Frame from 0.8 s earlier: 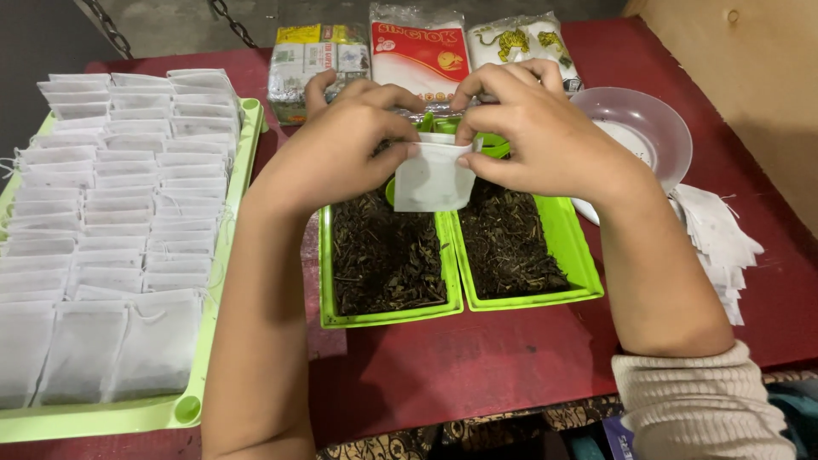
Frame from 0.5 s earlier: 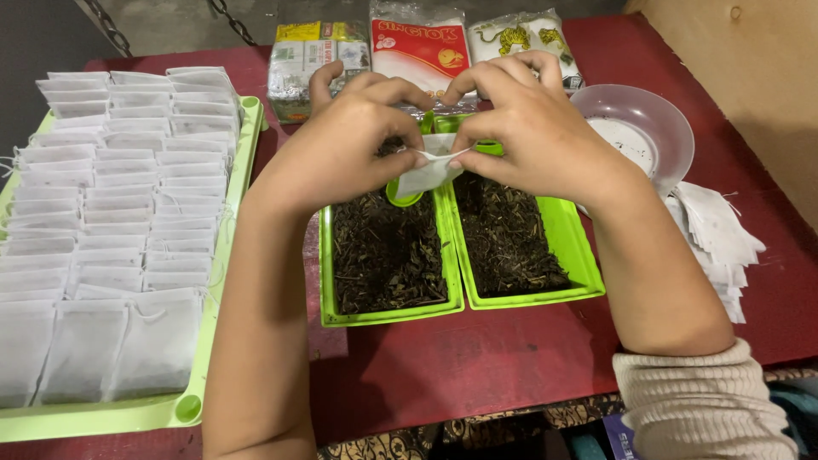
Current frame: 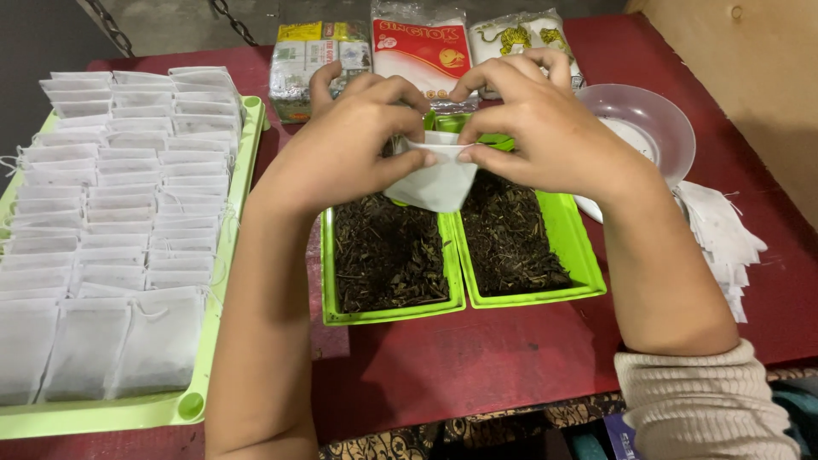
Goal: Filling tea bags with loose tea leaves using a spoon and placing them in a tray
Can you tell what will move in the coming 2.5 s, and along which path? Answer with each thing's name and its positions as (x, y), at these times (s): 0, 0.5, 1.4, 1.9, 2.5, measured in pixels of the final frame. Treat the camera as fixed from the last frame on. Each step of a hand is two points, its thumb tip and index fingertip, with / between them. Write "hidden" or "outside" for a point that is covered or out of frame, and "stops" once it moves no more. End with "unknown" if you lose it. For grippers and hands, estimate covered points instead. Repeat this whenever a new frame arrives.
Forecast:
left hand: (428, 163)/(416, 148) (436, 174)/(417, 165) (428, 170)/(423, 167) (437, 176)/(420, 167) (450, 168)/(438, 156)
right hand: (460, 158)/(471, 153) (454, 176)/(478, 154) (458, 172)/(479, 158) (457, 169)/(470, 162) (474, 175)/(460, 172)

